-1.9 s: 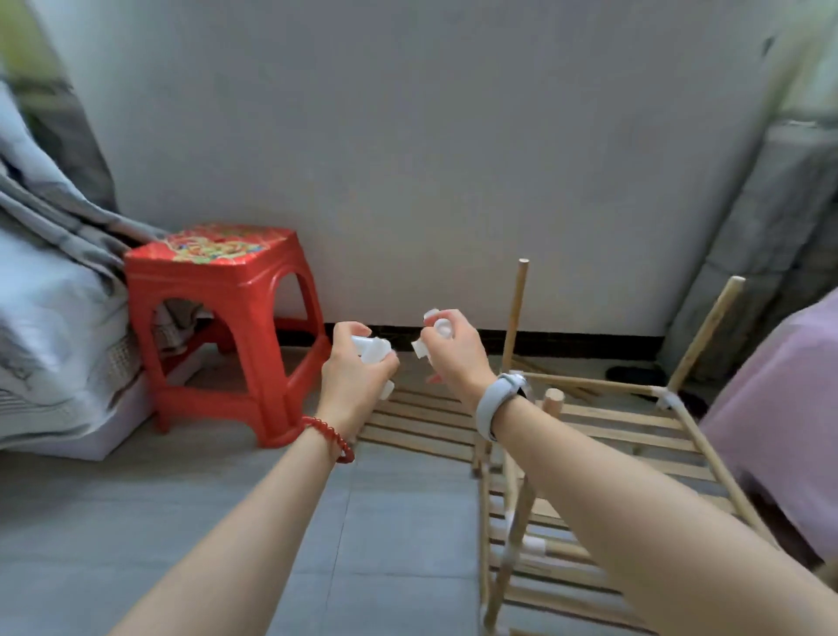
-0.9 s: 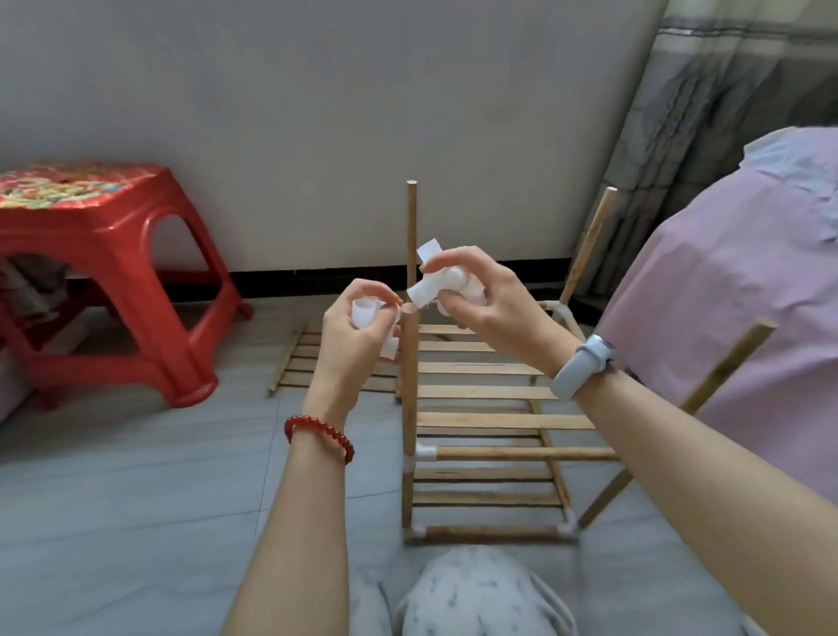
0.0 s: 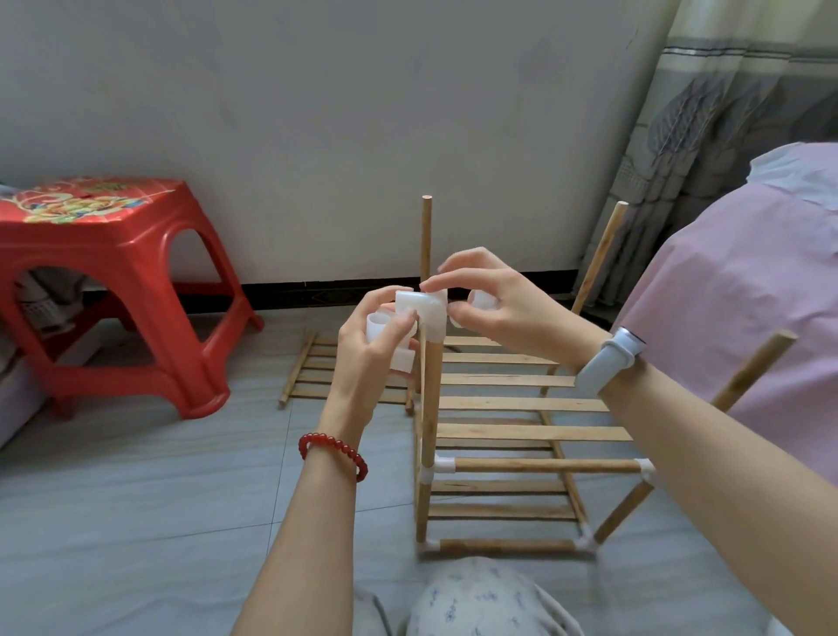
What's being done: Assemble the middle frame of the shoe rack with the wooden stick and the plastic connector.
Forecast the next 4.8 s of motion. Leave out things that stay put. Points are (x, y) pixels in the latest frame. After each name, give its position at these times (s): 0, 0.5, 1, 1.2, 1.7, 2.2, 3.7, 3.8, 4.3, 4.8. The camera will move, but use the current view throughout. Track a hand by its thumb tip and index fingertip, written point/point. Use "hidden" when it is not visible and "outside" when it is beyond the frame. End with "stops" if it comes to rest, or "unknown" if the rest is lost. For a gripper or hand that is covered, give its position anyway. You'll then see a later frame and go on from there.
white plastic connector: (426, 311) (437, 312) (441, 313) (384, 264) stops
white plastic connector: (481, 302) (485, 309) (506, 320) (515, 325) (784, 267) (812, 308) (683, 312) (683, 314) (679, 313) (694, 311)
white plastic connector: (380, 325) (386, 306) (394, 293) (366, 277) (656, 307) hidden (627, 360) (626, 361) (623, 361) (492, 301)
white plastic connector: (401, 358) (411, 338) (410, 333) (394, 312) hidden hidden hidden hidden hidden (508, 337)
left hand: (420, 302)/(415, 291) (415, 281)/(423, 281) (433, 274)/(432, 279) (394, 251)/(398, 252) (673, 300)/(692, 274) (769, 360)/(742, 355) (671, 368)/(662, 364) (672, 369)/(662, 365) (669, 365)/(659, 363) (521, 298)/(508, 284)
right hand: (440, 303)/(417, 289) (438, 320)/(433, 295) (437, 314)/(449, 297) (494, 285)/(492, 281) (808, 251)/(791, 234) (827, 314)/(822, 292) (649, 319)/(673, 296) (677, 320)/(668, 275) (665, 309)/(672, 305) (571, 304)/(562, 268)

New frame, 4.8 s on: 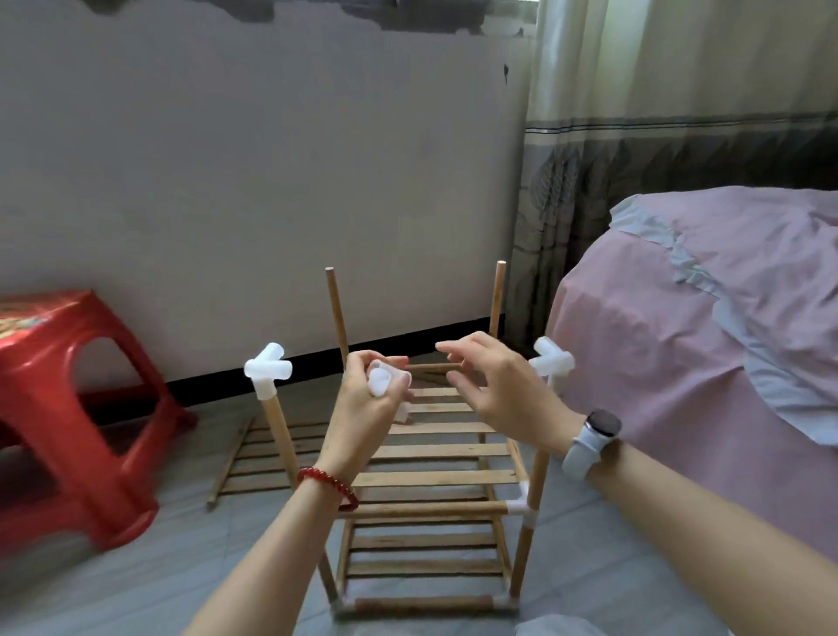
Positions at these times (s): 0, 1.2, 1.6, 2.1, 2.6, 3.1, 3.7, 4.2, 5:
wooden shoe rack frame: (429, 472) (429, 472) (411, 470) (455, 476) (454, 459) (463, 476) (468, 485) stops
white plastic connector: (267, 368) hidden (272, 371) (376, 413) (625, 391) (620, 401) (609, 389) stops
white plastic connector: (381, 379) (305, 369) (354, 348) (448, 342) (648, 322) (631, 332) (626, 344) (426, 326) (301, 352)
white plastic connector: (401, 410) (263, 348) (248, 387) (343, 403) (595, 391) (561, 389) (543, 417) (296, 382) (290, 414)
left hand: (407, 372)/(393, 361) (298, 318)/(308, 307) (273, 373)/(279, 343) (387, 431)/(394, 391) (642, 406)/(614, 351) (607, 387)/(605, 376) (587, 418)/(585, 406) (307, 361)/(287, 344) (316, 392)/(320, 390)
right hand: (446, 373)/(434, 341) (289, 344)/(296, 338) (339, 356)/(347, 339) (436, 343)/(437, 331) (640, 320)/(641, 306) (627, 335)/(626, 318) (623, 344)/(621, 318) (425, 331)/(422, 309) (309, 338)/(287, 340)

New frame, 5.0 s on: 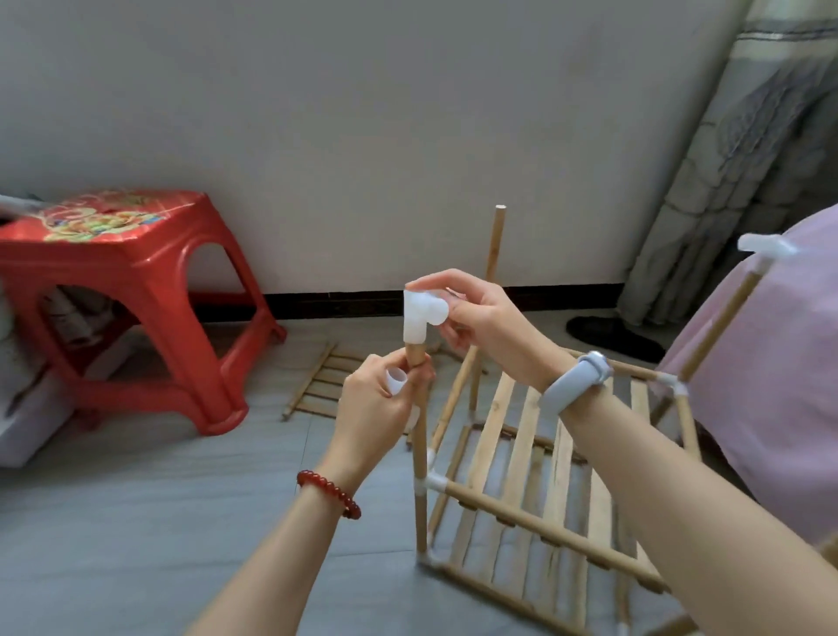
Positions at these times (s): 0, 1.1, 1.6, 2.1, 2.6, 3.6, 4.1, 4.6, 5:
wooden shoe rack frame: (550, 485) (522, 480) (547, 476) (563, 448) (563, 445) (577, 465) (580, 478) stops
white plastic connector: (422, 312) (401, 411) (586, 423) (806, 471) (817, 470) outside outside stops
white plastic connector: (397, 383) (380, 437) (500, 458) (687, 469) (686, 469) (556, 392) (542, 372) (517, 349) (514, 356)
left hand: (430, 364)/(434, 360) (423, 424)/(428, 415) (547, 468)/(561, 463) (745, 475)/(746, 471) (754, 487)/(747, 474) (581, 393)/(582, 379) (537, 317)/(529, 334) (449, 338)/(472, 347) (496, 338)/(517, 319)
right hand: (433, 294)/(407, 294) (391, 355)/(356, 376) (555, 386)/(542, 341) (745, 359)/(747, 412) (729, 383)/(726, 417) outside (576, 409)/(573, 354) (545, 347)/(547, 328) (531, 363)/(531, 335)

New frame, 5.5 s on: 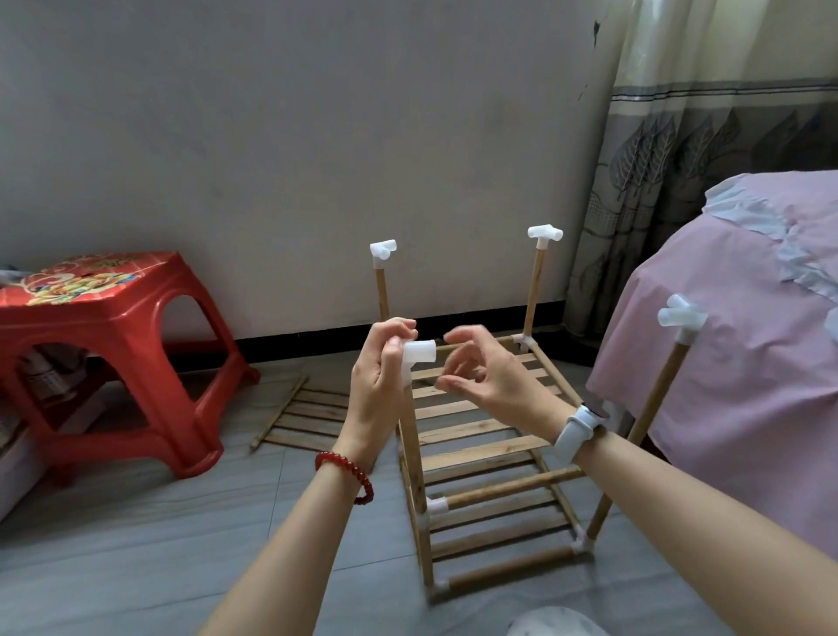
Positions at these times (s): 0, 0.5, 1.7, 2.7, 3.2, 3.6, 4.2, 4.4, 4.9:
wooden shoe rack frame: (491, 446) (493, 438) (489, 437) (478, 426) stops
slatted wooden shelf panel: (318, 417) (318, 417) (318, 417) (318, 417) (318, 417) (318, 417) (318, 417) (318, 417) (282, 421)
white plastic connector: (414, 354) (403, 335) (371, 310) (386, 329) (393, 341) (416, 341) stops
left hand: (400, 335)/(419, 334) (386, 332)/(402, 319) (376, 297)/(366, 298) (382, 300)/(397, 303) (401, 340)/(404, 325) (429, 334)/(428, 313) (244, 480)/(242, 462) (259, 515)/(254, 501) (300, 551)/(276, 522)
right hand: (435, 380)/(439, 341) (469, 481)/(459, 478) (646, 325)/(642, 339) (590, 338)/(601, 302) (441, 377)/(430, 371) (460, 384)/(451, 383) (308, 477)/(307, 474) (337, 482)/(340, 475) (366, 462)/(378, 461)

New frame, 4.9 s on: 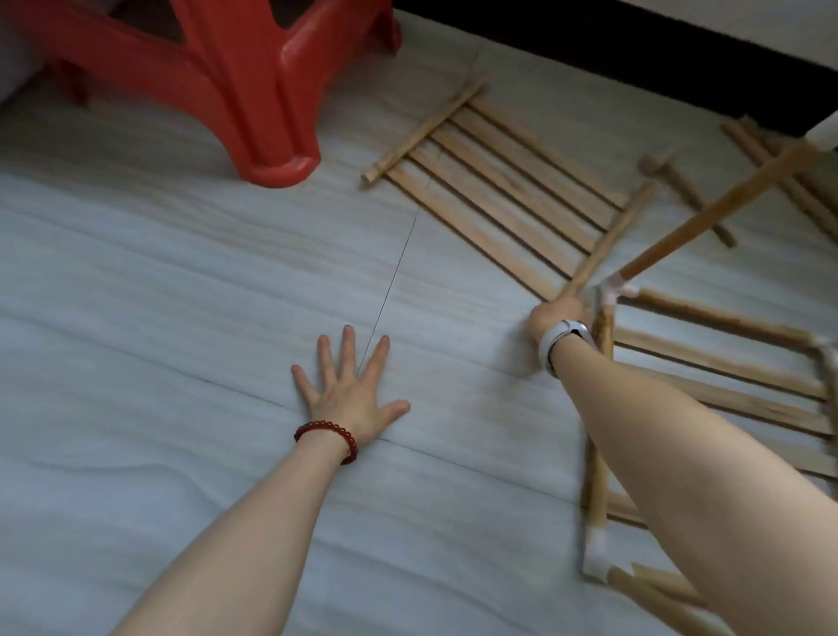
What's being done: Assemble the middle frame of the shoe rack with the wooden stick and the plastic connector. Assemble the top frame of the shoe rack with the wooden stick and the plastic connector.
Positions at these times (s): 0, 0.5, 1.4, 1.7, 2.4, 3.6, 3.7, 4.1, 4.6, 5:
slatted wooden shelf panel: (508, 194) (469, 250) hidden hidden hidden hidden hidden hidden hidden hidden
left hand: (406, 397)/(381, 333) (312, 338)/(325, 329) unknown
right hand: (549, 309)/(563, 311) (466, 316)/(460, 303) unknown

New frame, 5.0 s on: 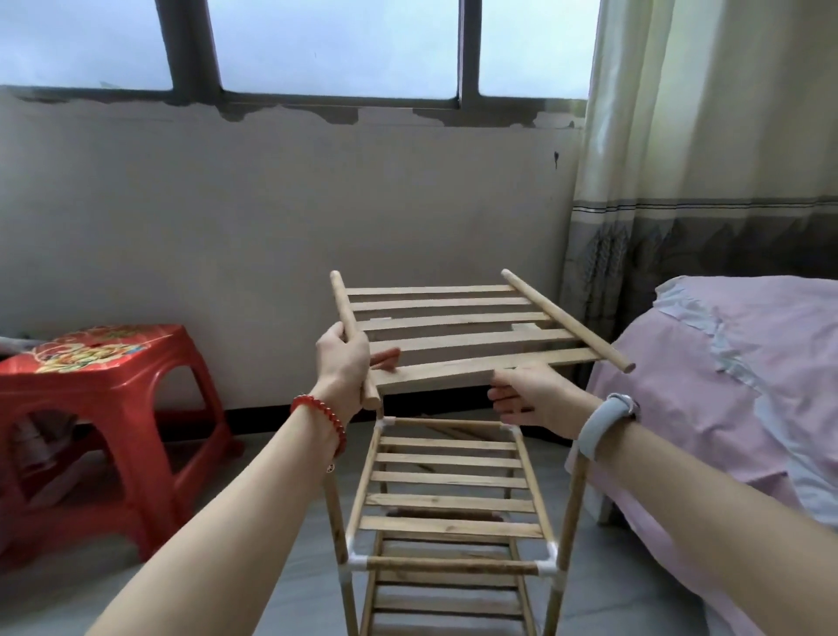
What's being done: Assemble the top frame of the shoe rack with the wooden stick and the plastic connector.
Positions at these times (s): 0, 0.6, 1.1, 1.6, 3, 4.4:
wooden shoe rack frame: (452, 527) (452, 527) (452, 527) (452, 527) (447, 505) (453, 511)
slatted wooden shelf panel: (461, 330) (461, 321) (477, 351) (476, 367) (473, 358) (399, 340)
white plastic connector: (342, 418) (342, 418) (332, 402) (331, 412) (406, 455) (537, 410)
left hand: (354, 334)/(367, 333) (339, 325)/(352, 321) (328, 378)/(345, 391) (312, 391)/(333, 392) (389, 399)/(402, 412) (422, 368)/(424, 366)
right hand: (493, 376)/(488, 396) (458, 361)/(439, 341) (454, 365)/(411, 340) (447, 379)/(409, 360) (480, 390)/(453, 370) (536, 424)/(531, 406)

